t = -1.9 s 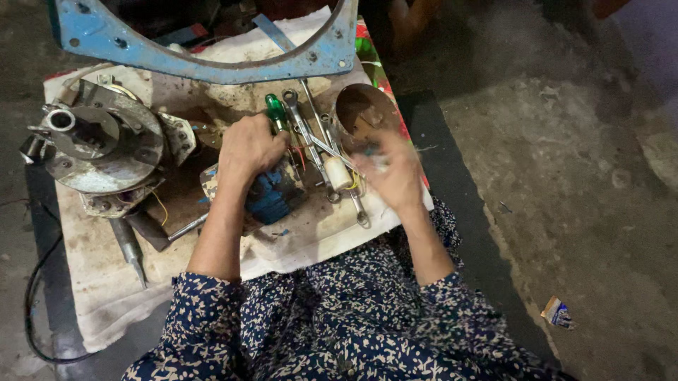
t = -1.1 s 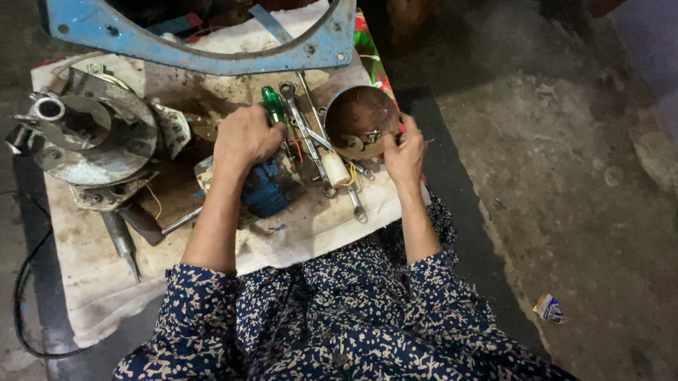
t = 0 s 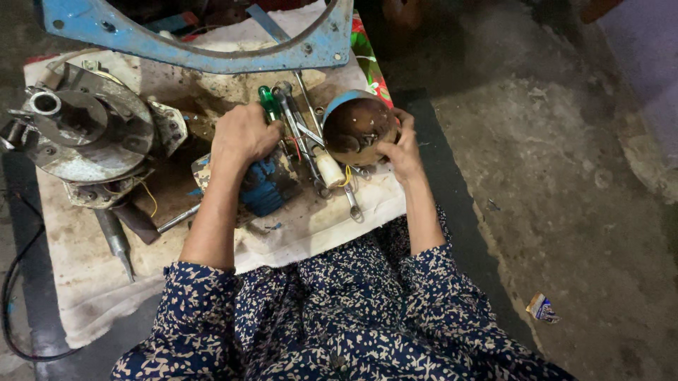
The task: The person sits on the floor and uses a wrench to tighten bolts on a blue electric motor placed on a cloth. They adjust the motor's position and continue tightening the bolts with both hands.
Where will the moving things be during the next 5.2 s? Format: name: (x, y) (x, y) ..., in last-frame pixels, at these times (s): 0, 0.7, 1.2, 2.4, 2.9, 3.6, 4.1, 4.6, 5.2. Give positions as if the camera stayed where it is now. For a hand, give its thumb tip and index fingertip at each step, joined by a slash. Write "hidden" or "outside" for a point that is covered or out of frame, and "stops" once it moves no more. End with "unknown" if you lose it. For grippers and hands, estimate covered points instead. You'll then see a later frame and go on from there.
rusty metal cup-shaped cover: (358, 127) (367, 111) (363, 103) (325, 33) (324, 5) (329, 38) stops
blue electric motor: (252, 182) (251, 181) (251, 182) (252, 181) (253, 178) (249, 174) (248, 169) (250, 176) (245, 165)
small nuts, washers and clips: (361, 142) (352, 140) (344, 138) stops
left hand: (278, 121)/(257, 125) (279, 119)/(257, 123) (278, 119)/(257, 123) (279, 120)/(258, 121) (278, 119)/(258, 122) (276, 113)/(254, 115) (269, 105)/(249, 106) (253, 101)/(226, 116) (253, 99)/(223, 100)
right hand: (378, 146)/(391, 111) (378, 151)/(392, 108) (373, 143)/(399, 98) (365, 58)/(363, 56) (365, 18)/(356, 27) (364, 115)/(366, 111) (360, 151)/(364, 147) (351, 130)/(352, 124) (341, 129)/(345, 129)

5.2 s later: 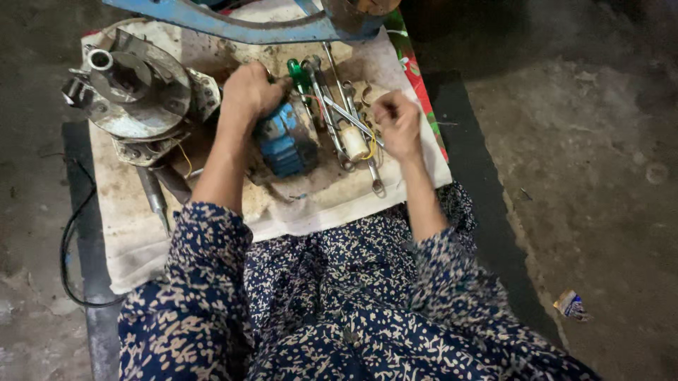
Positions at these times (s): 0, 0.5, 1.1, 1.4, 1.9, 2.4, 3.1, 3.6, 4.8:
left hand: (289, 76)/(261, 77) (286, 83)/(270, 87) (284, 76)/(265, 82) (285, 76)/(264, 84) (287, 75)/(265, 82) (288, 77)/(263, 85) (289, 77)/(262, 86) (288, 77)/(263, 83) (257, 55)/(244, 62)
right hand: (372, 106)/(375, 106) (332, 133)/(331, 136) (332, 135)/(332, 135) (330, 143)/(330, 143) (327, 142)/(326, 145) (326, 143)/(325, 145) (329, 142)/(326, 136) (327, 140)/(329, 133) (323, 150)/(323, 141)

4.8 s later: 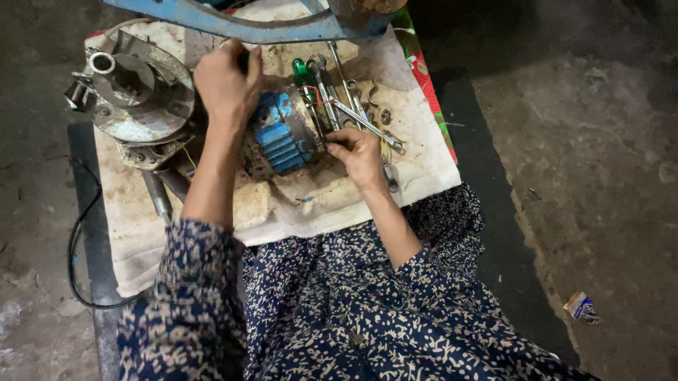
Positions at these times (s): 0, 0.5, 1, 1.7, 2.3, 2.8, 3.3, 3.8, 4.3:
left hand: (258, 48)/(245, 56) (284, 179)/(250, 165) (261, 183)/(258, 169) (266, 185)/(251, 171) (251, 170)/(253, 168) (250, 170)/(250, 177) (249, 169)/(256, 170) stops
right hand: (327, 146)/(327, 136) (326, 140)/(327, 137) (329, 137)/(329, 139) (331, 134)/(332, 140) (331, 134)/(332, 137) (332, 136)/(332, 134) (338, 136)/(335, 134) stops

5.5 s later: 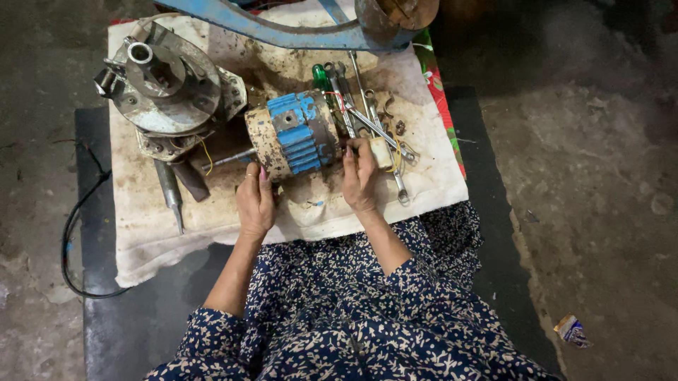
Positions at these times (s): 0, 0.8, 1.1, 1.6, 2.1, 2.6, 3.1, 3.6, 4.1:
white cylindrical capacitor: (381, 153) (381, 153) (381, 153) (381, 153) (381, 153) (381, 153) (381, 153) (371, 157) (420, 79)
right hand: (348, 148)/(347, 147) (350, 143)/(347, 151) (348, 147)/(347, 150) (349, 148)/(347, 147) (350, 146)/(347, 147) (348, 145)/(344, 152) (345, 144)/(349, 154) (361, 168)/(373, 138) (410, 87)/(430, 64)

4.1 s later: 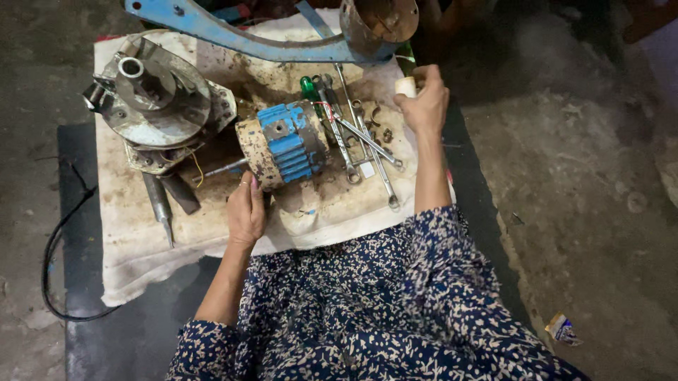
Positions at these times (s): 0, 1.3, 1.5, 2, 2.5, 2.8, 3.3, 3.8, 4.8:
white cylindrical capacitor: (406, 88) (375, 91) stops
silver ring wrench: (368, 141) (393, 139) (388, 135) (386, 122) (380, 106) (355, 122) (383, 155) (354, 122) (356, 140)
right hand: (396, 95)/(414, 73) (413, 130)/(419, 126) (402, 116)/(411, 112) (386, 111)/(382, 115) (364, 126)/(360, 129) (370, 144)/(370, 134) (393, 156)/(400, 151) (348, 115)/(346, 109) (352, 138)/(349, 142)

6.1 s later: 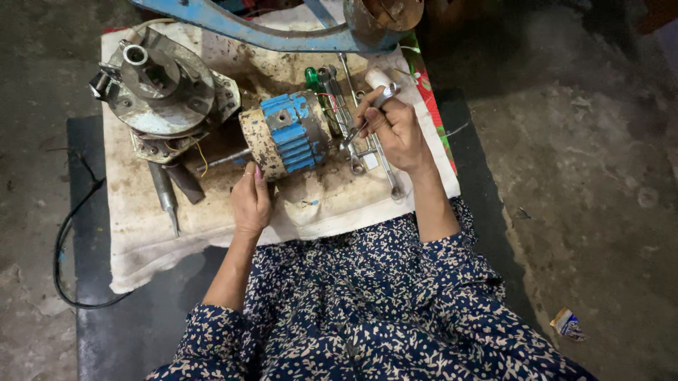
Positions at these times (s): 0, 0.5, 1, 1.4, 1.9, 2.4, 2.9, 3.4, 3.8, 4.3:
silver ring wrench: (369, 115) (369, 137) (378, 150) (377, 158) (332, 92) (328, 96) (372, 109) (380, 144) (378, 159) (375, 169)
right hand: (368, 109)/(361, 116) (363, 137)/(358, 140) (372, 152)/(371, 153) (372, 159)/(366, 159) (323, 70)/(330, 85) (312, 63)/(318, 79) (381, 88)/(369, 98) (379, 141)/(372, 139) (376, 159)/(373, 159) (370, 174)/(369, 167)

